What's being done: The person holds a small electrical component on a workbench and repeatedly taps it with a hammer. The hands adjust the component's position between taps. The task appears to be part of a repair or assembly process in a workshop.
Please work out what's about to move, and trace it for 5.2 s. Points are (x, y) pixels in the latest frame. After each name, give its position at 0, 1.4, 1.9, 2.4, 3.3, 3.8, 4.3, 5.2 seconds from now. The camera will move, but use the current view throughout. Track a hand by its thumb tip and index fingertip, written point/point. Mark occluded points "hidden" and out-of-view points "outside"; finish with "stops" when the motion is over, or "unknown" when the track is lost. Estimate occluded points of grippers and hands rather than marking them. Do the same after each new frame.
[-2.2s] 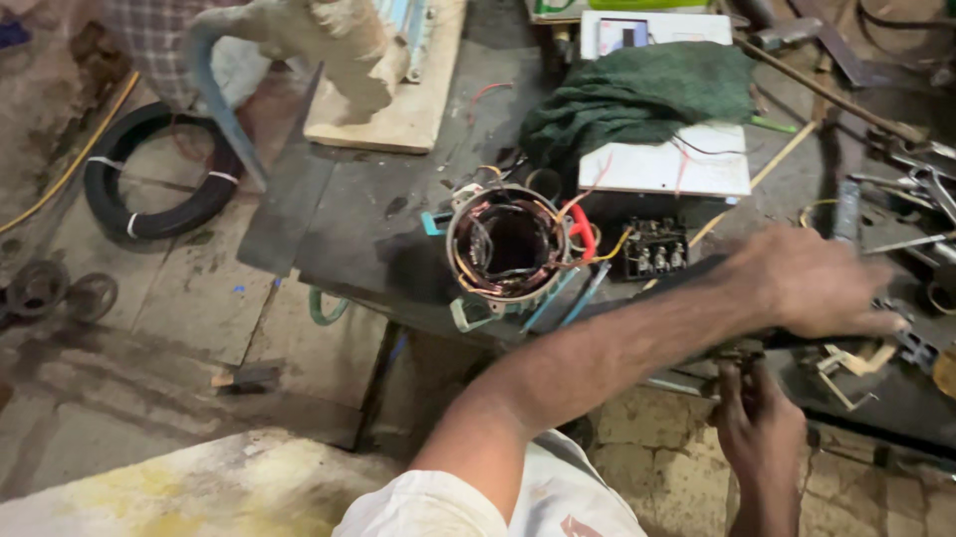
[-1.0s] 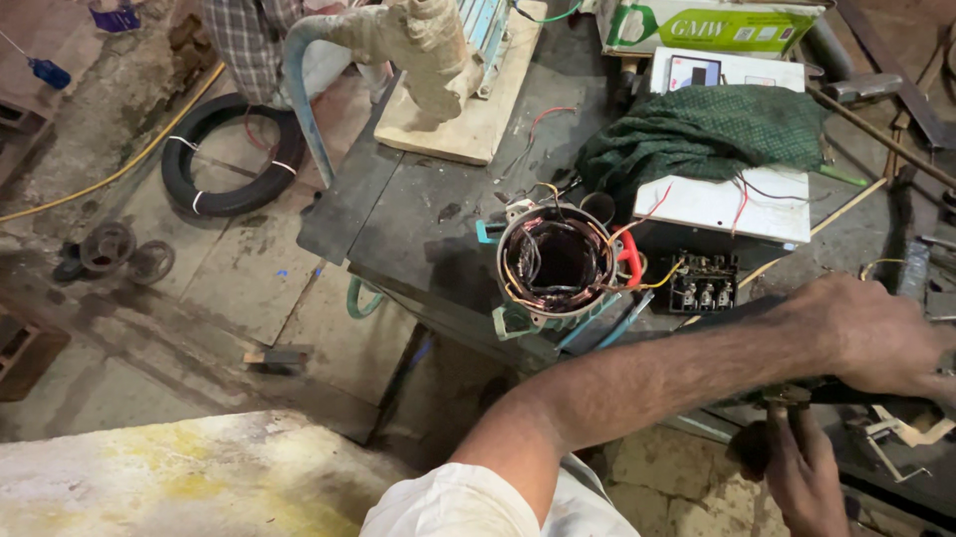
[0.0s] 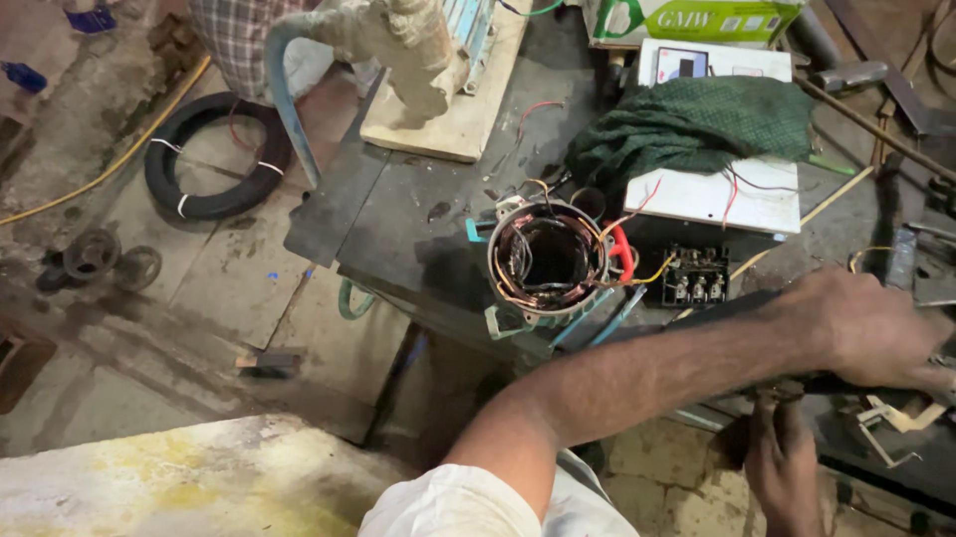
black electrical contactor assembly: (778, 388) (770, 389) (770, 389) (771, 389) (768, 382) (784, 378) (779, 375) (786, 369)
left hand: outside/(919, 341) outside/(916, 337) outside/(904, 340) outside/(913, 364) (934, 404)/(916, 343) (955, 403)/(934, 336) (947, 405)/(888, 312) (947, 398)/(879, 305)
right hand: (764, 397)/(750, 395) (761, 404)/(751, 393) (761, 402)/(751, 396) (758, 403)/(747, 395) (761, 390)/(744, 397) (767, 395)/(760, 388) (771, 384)/(754, 391) (777, 383)/(763, 376)

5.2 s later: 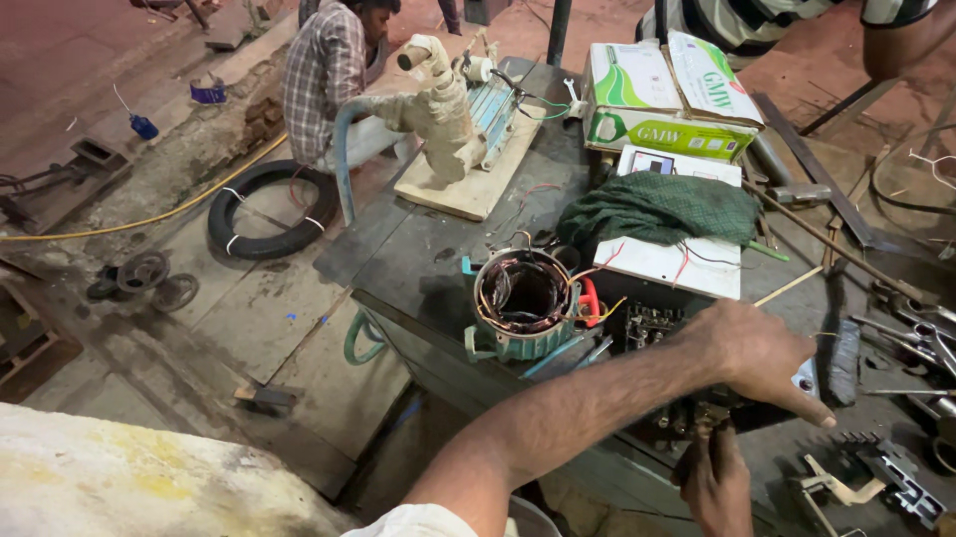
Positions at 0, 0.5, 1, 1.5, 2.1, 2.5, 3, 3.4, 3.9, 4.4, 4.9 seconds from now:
left hand: (824, 432)/(785, 360) (824, 436)/(780, 366) (822, 449)/(781, 376) (824, 456)/(783, 386) (822, 443)/(776, 372) (825, 435)/(772, 373) (826, 440)/(784, 369) (825, 438)/(787, 369) (824, 435)/(784, 368) (822, 433)/(779, 370) (823, 433)/(775, 372)

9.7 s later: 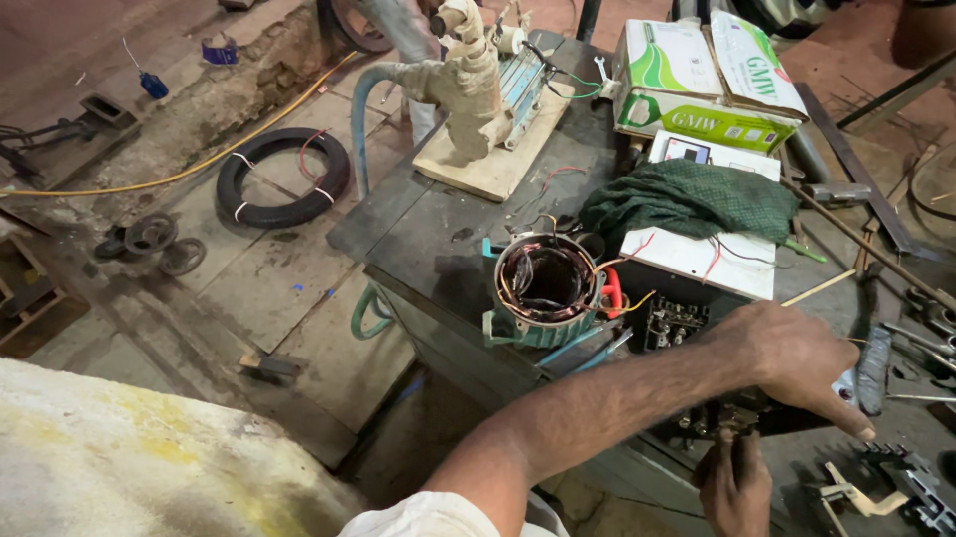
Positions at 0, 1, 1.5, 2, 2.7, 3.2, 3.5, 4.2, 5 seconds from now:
left hand: (862, 444)/(814, 375) (861, 442)/(828, 379) (858, 440)/(832, 380) (855, 436)/(839, 378) (851, 437)/(819, 372) (854, 434)/(821, 367) (857, 435)/(824, 369) (859, 438)/(830, 374) (863, 437)/(832, 376)

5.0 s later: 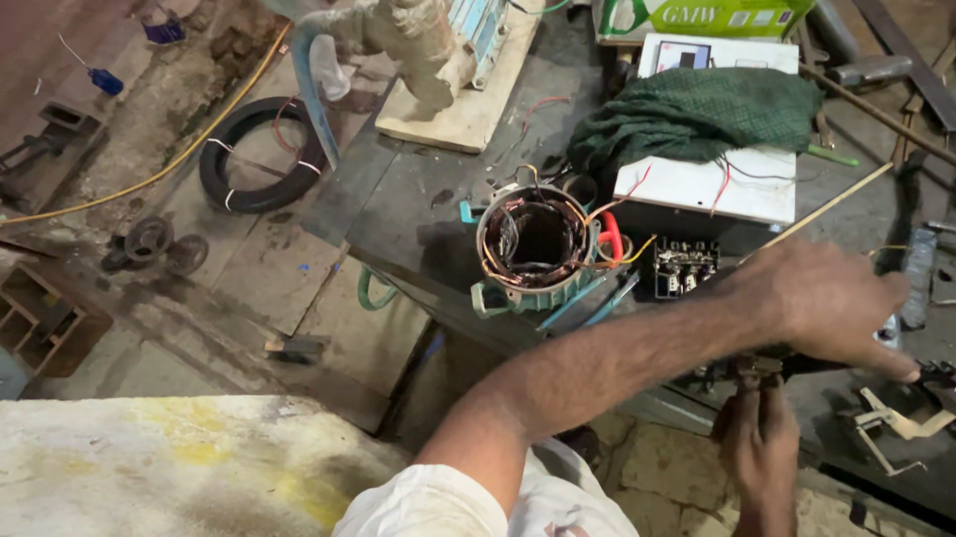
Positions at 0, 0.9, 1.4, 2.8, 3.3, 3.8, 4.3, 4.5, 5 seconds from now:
left hand: (908, 377)/(869, 305) (905, 376)/(871, 301) (903, 379)/(860, 304) (883, 364)/(934, 310) (870, 318)/(908, 289) (844, 319)/(873, 302) (871, 332)/(887, 318) (889, 347)/(938, 322) (887, 346)/(955, 304)
right hand: (754, 380)/(736, 377) (750, 380)/(733, 379) (750, 379)/(730, 376) (732, 337)/(726, 337) unknown

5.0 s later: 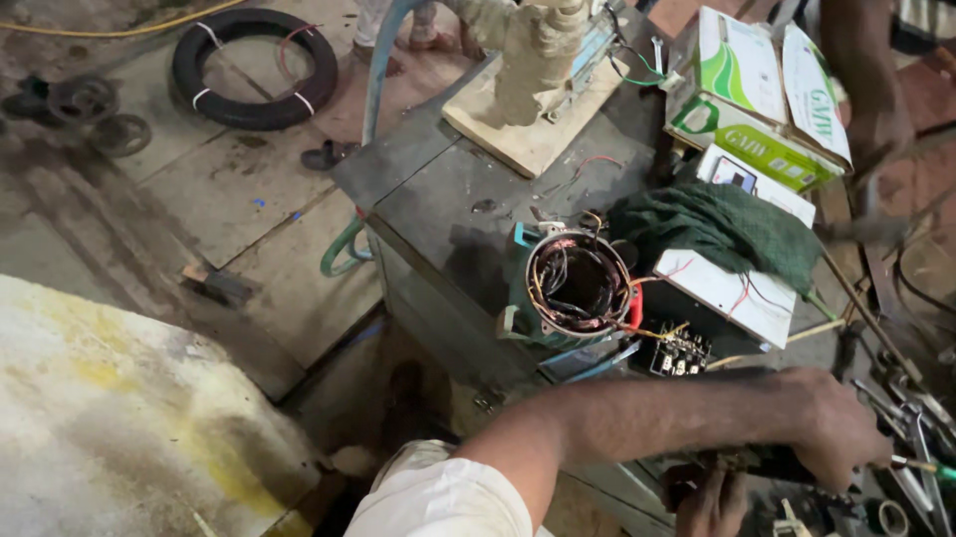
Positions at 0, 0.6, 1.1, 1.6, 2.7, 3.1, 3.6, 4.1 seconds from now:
left hand: (834, 484)/(885, 466) (829, 480)/(855, 467) (825, 471)/(855, 470) (827, 467)/(847, 469) (834, 465)/(891, 469) (828, 464)/(859, 466) (833, 468)/(859, 464) (829, 471)/(870, 465)
right hand: (724, 459)/(712, 444) (689, 469)/(712, 447) (715, 465)/(708, 453) stops

